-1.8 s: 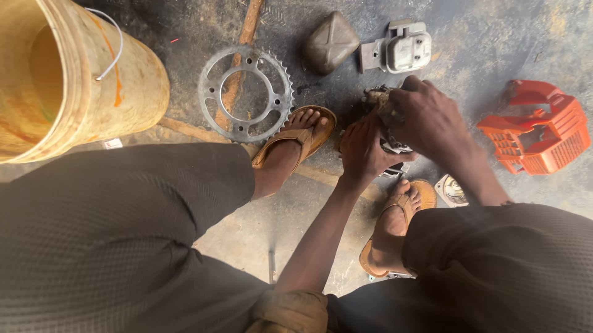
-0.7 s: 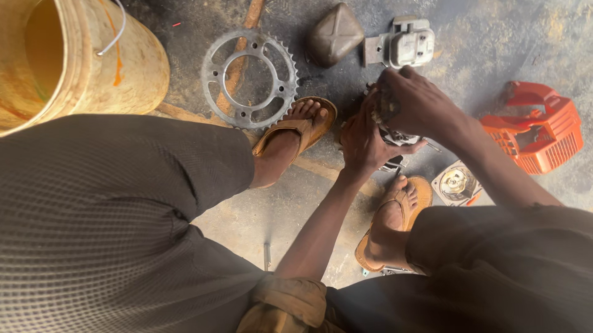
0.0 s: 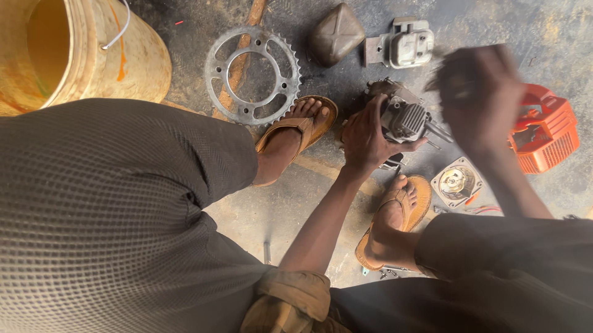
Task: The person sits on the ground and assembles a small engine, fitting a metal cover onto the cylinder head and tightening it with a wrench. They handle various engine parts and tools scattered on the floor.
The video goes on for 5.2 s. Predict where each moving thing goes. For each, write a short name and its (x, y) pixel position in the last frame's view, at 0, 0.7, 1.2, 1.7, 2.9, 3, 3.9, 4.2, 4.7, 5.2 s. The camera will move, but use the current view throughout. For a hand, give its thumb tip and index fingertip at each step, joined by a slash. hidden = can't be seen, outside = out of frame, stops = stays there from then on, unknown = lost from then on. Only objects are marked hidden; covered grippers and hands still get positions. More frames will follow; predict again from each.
small metal engine block: (394, 122) (400, 130) (399, 131) (399, 133) (399, 131) (400, 133) (411, 142) (409, 152) (409, 151) (417, 151)
dirty brownish rag: (454, 81) (440, 157) (432, 156) (470, 190) (414, 208) (390, 206) (355, 207) stops
left hand: (423, 145)/(382, 97) (423, 154)/(388, 98) (412, 148)/(386, 95) (416, 154)/(387, 99) (411, 152)/(387, 99) (414, 153)/(389, 98) (413, 163)/(413, 107) (416, 166)/(419, 111) (413, 157)/(417, 101) (437, 143)/(453, 130)
right hand: (443, 77)/(448, 71) (434, 158)/(448, 142) (411, 180)/(423, 153) (460, 200)/(477, 179) (409, 220)/(425, 193) (398, 219)/(402, 196) (447, 170)/(433, 176) (452, 184)/(434, 182) (456, 152)/(443, 151) (462, 144)/(446, 145)

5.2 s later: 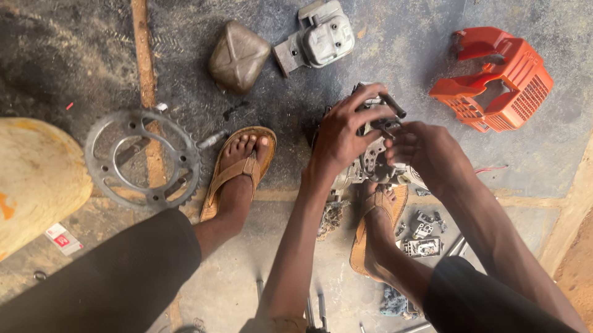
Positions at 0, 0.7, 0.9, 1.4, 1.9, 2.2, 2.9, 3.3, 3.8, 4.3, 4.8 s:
small metal engine block: (363, 148) (362, 145) (364, 151) (361, 167) (361, 150) (366, 158) (369, 170) (366, 171) (363, 170) (359, 167) (355, 166)
small metal carburetor: (423, 229) (423, 229) (423, 229) (423, 229) (423, 229) (423, 238) (432, 239) (423, 191) (416, 183) (400, 173) (398, 171)
left hand: (383, 131)/(392, 115) (379, 133)/(384, 126) (380, 142)/(387, 124) (381, 145)/(383, 141) (374, 122)/(379, 114) (379, 133)/(387, 122) (398, 158)/(396, 149) (383, 137)/(393, 149) (380, 132)/(395, 144) (376, 125)/(394, 141) (374, 121)/(394, 139)
right hand: (408, 126)/(392, 131) (406, 127)/(398, 146) (407, 136)/(398, 148) (449, 271)/(441, 263) (428, 285)/(427, 276) (403, 238)/(429, 234) (407, 237)/(440, 219) (393, 196)/(442, 166) (390, 186)/(430, 164) (381, 182)/(420, 161) (382, 182)/(418, 161)

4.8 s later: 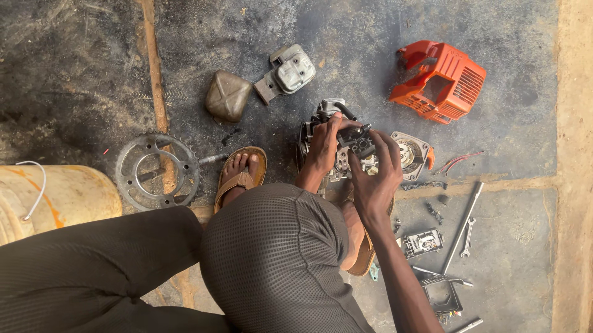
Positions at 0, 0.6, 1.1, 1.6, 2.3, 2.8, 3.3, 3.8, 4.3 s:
small metal carburetor: (359, 142) (358, 139) (359, 133) (356, 131) (358, 136) (360, 136) (357, 137) (351, 133) (351, 133)
left hand: (334, 113)/(360, 127) (335, 112)/(359, 124) (332, 113)/(355, 120) (331, 110)/(350, 121) (337, 114)/(355, 125) (331, 126)/(339, 120) (338, 135)/(341, 132) stops
right hand: (351, 155)/(370, 131) (348, 152)/(371, 132) (349, 148)/(370, 126) (374, 124)/(367, 118) (372, 133)/(360, 129) (380, 129)/(367, 131) (377, 130)/(365, 133) (360, 137)/(360, 126) (360, 136)/(359, 125)

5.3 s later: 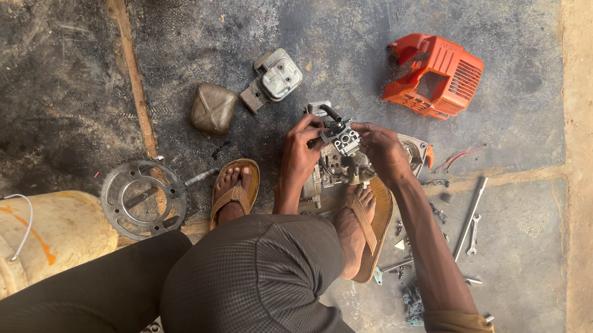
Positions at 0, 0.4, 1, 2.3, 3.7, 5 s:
right hand: (366, 137)/(353, 131) (347, 145)/(353, 125) (336, 155)/(352, 130) (344, 138)/(367, 108) (337, 146)/(335, 102) (352, 130)/(354, 126)

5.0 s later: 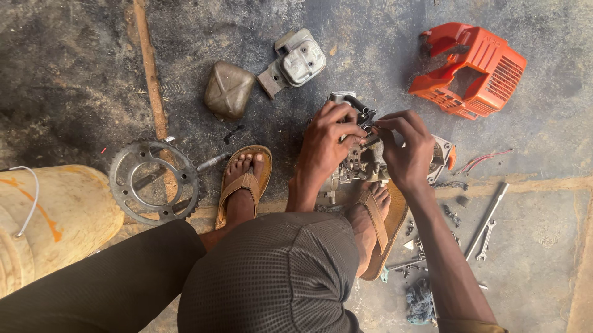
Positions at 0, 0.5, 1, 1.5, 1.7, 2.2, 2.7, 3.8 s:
small metal engine block: (354, 155) (348, 146) (346, 146) (346, 143) (344, 143) (351, 146) (357, 150) (357, 150)
small metal carburetor: (364, 128) (365, 127) (367, 129) (366, 120) (366, 120) (369, 127) (375, 131) (383, 132)
square gray air filter base plate: (422, 247) (422, 247) (422, 247) (422, 247) (422, 247) (422, 247) (422, 247) (442, 238)
left hand: (356, 136)/(359, 135) (349, 137)/(357, 133) (344, 134)/(351, 128) (345, 129)/(350, 127) (342, 130)/(347, 127) (351, 129)/(351, 127) (357, 134)/(354, 127) (346, 132)/(340, 130)
right hand: (377, 127)/(379, 123) (377, 132)/(376, 125) (374, 137)/(375, 127) (366, 131)/(372, 120) (364, 127)/(372, 122) (390, 176)/(400, 162) (429, 245)/(439, 244) (426, 231)/(433, 237)

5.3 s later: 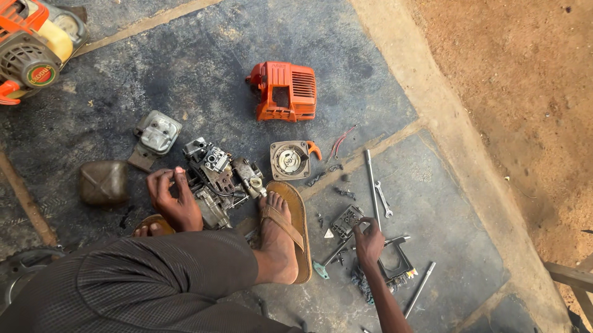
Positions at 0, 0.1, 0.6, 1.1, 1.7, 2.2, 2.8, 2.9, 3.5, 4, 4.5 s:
square gray air filter base plate: (348, 221) (349, 220) (350, 219) (351, 217) (355, 219) (255, 166) (241, 162) (241, 164) (239, 167) stops
left hand: (178, 170)/(181, 176) (178, 169)/(181, 176) (180, 170)/(182, 176) (178, 171)/(181, 175) (172, 168)/(178, 171) (240, 176)/(232, 148) (224, 175)/(215, 162) (222, 176)/(210, 156) stops
right hand: (356, 226)/(363, 222) (358, 222)/(364, 217) (358, 214)/(361, 212) (376, 230)/(369, 231) (369, 214)/(373, 212) (259, 148)/(263, 142) (262, 156)/(263, 156) (265, 160)/(266, 159) (266, 165)/(267, 159) stops

